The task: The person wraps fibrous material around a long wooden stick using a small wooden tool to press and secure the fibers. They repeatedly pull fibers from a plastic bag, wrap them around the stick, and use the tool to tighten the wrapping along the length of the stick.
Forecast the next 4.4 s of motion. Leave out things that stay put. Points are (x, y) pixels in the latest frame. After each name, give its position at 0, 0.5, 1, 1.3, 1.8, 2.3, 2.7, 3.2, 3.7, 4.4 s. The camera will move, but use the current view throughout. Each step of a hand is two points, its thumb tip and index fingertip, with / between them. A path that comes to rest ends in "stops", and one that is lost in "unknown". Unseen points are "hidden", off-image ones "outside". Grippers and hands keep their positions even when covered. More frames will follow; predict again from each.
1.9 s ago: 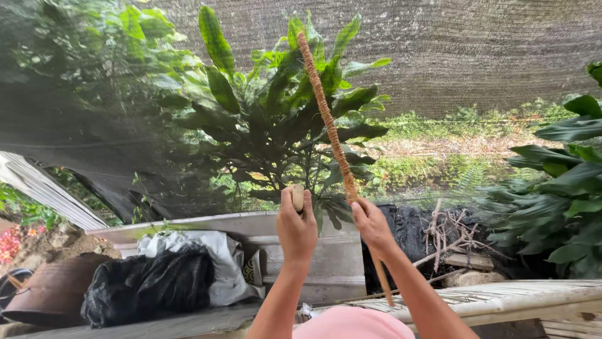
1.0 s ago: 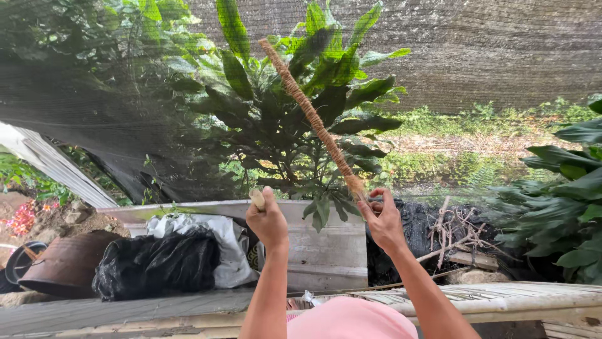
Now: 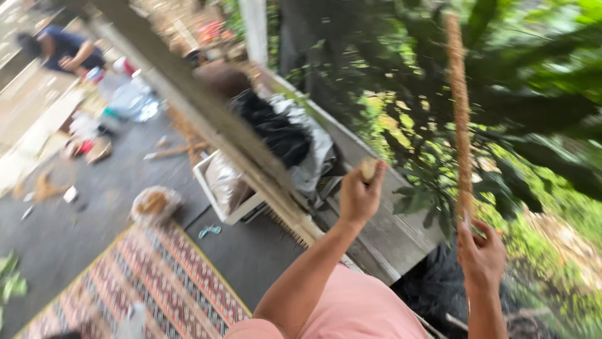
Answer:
long wooden stick wrapped in coconut fiber: (465, 184) (412, 227) (327, 263) (196, 211) outside outside outside (91, 236) (141, 244) (150, 241)
small pale cylindrical spool tool: (368, 170) (325, 234) (257, 260) (95, 285) outside outside outside (87, 239) (139, 247) (154, 249)
clump of brown coconut fiber: hidden hidden hidden hidden hidden hidden hidden (140, 210) (154, 207) (151, 196)
left hand: (382, 163)/(385, 171) (336, 230)/(334, 231) (266, 264)/(271, 265) (107, 274)/(110, 265) outside outside outside (87, 230)/(96, 231) (140, 237)/(146, 241) (156, 247)/(152, 251)
right hand: (462, 227)/(469, 221) (426, 245)/(437, 242) (381, 252)/(391, 248) (226, 244)/(229, 241) outside outside (15, 200)/(16, 201) (140, 205)/(141, 204) (154, 209)/(155, 203) (153, 194)/(153, 188)

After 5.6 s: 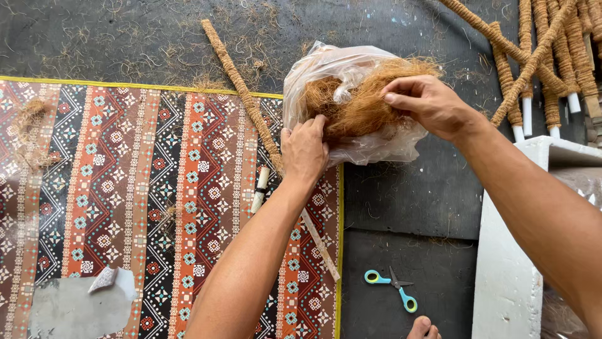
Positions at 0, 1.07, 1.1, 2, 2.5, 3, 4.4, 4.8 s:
clump of brown coconut fiber: (390, 92) (474, 39) (478, 38) (377, 124) (434, 93) (550, 22) (262, 180) (245, 181)
left hand: (320, 140)/(322, 123) (332, 146)/(339, 132) (331, 147)/(338, 131) (347, 140)/(351, 134) (396, 141)/(378, 90) (377, 139)/(375, 115) (247, 186)/(222, 153) (244, 179)/(234, 157)
right hand: (388, 101)/(382, 99) (464, 51)/(457, 48) (480, 40)/(473, 38) (388, 136)/(378, 131) (428, 103)/(422, 101) (544, 16)/(524, 23) (249, 185)/(240, 167) (251, 186)/(239, 169)

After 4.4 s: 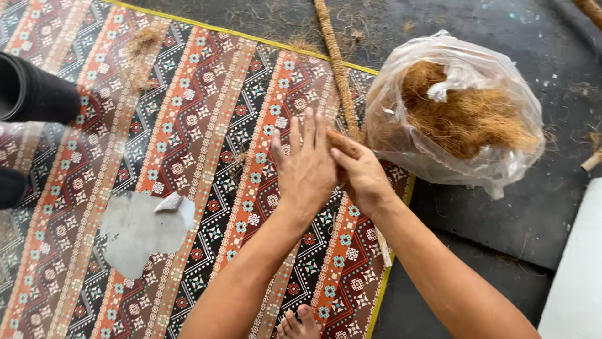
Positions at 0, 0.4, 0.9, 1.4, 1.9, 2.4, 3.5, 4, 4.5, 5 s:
clump of brown coconut fiber: (343, 146) (327, 142) (335, 145) (332, 146) (335, 155) (347, 166) (345, 99) (338, 132) (353, 138) (345, 135)
left hand: (328, 148)/(315, 109) (329, 139)/(321, 117) (339, 145)/(312, 122) (321, 149)/(308, 111) (301, 144)/(306, 123) (338, 160)/(361, 146) (329, 103)/(336, 100) (351, 132)/(338, 100) (343, 140)/(356, 109) (345, 134)/(361, 129)
right hand: (330, 147)/(323, 129) (335, 147)/(325, 129) (343, 146)/(337, 132) (339, 156)/(332, 130) (326, 162)/(323, 139) (345, 164)/(330, 155) (350, 132)/(365, 87) (343, 137)/(330, 142) (358, 125)/(344, 124) (338, 142)/(332, 135)

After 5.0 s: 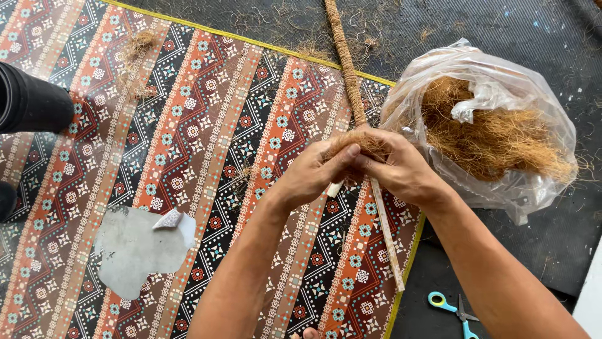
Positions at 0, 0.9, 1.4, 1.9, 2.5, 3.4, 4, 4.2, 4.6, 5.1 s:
long wooden stick wrapped in coconut fiber: (362, 127) (366, 145) (373, 140) hidden hidden hidden hidden hidden hidden hidden
small pale cylindrical spool tool: (336, 186) (357, 107) (390, 101) hidden hidden hidden hidden hidden hidden hidden
clump of brown coconut fiber: (357, 151) (279, 166) (278, 195) hidden hidden hidden hidden hidden hidden hidden
left hand: (357, 150)/(374, 144) (271, 156)/(283, 153) (270, 184)/(280, 181) unknown
right hand: (351, 158)/(343, 149) (344, 125)/(362, 115) (364, 115)/(372, 128) unknown

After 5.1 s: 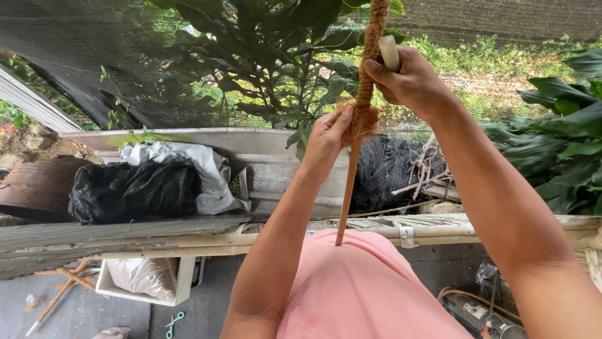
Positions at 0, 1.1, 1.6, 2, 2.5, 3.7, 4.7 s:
long wooden stick wrapped in coconut fiber: (366, 85) (337, 76) (332, 79) (302, 83) (318, 71) (278, 97) (322, 115)
small pale cylindrical spool tool: (389, 54) outside (507, 0) (483, 67) (340, 195) (344, 153) (369, 143)
clump of brown coconut fiber: (358, 120) (338, 110) hidden hidden hidden hidden hidden
left hand: (348, 107)/(367, 105) (347, 99)/(350, 117) (351, 100)/(342, 121) (317, 84)/(319, 113) (306, 66)/(303, 79) (278, 96)/(275, 104) (289, 115)/(283, 125)
right hand: (367, 65)/(376, 78) (425, 1)/(426, 11) (481, 15)/(502, 44) (454, 78)/(477, 93) (338, 192)/(348, 185) (325, 143)/(337, 143) (350, 144)/(367, 161)

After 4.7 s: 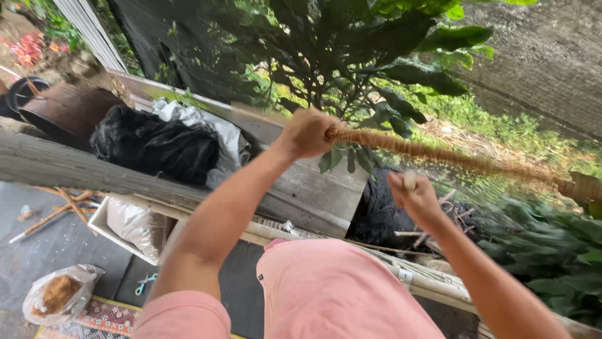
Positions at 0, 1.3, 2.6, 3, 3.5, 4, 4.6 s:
long wooden stick wrapped in coconut fiber: (376, 140) (341, 116) (362, 189) (360, 102) (339, 118) (336, 124) (400, 150)
small pale cylindrical spool tool: (410, 182) (393, 189) (397, 176) (410, 152) (413, 133) (409, 138) (390, 153)
left hand: (346, 130)/(336, 137) (344, 125)/(338, 142) (358, 169)/(341, 164) (364, 119)/(354, 136) (354, 138)/(338, 156) (350, 142)/(336, 158) (391, 146)/(390, 144)
right hand: (391, 177)/(403, 198) (377, 184)/(380, 189) (385, 175)/(393, 196) (396, 143)/(404, 166) (396, 130)/(410, 149) (392, 136)/(404, 154) (399, 151)/(411, 158)

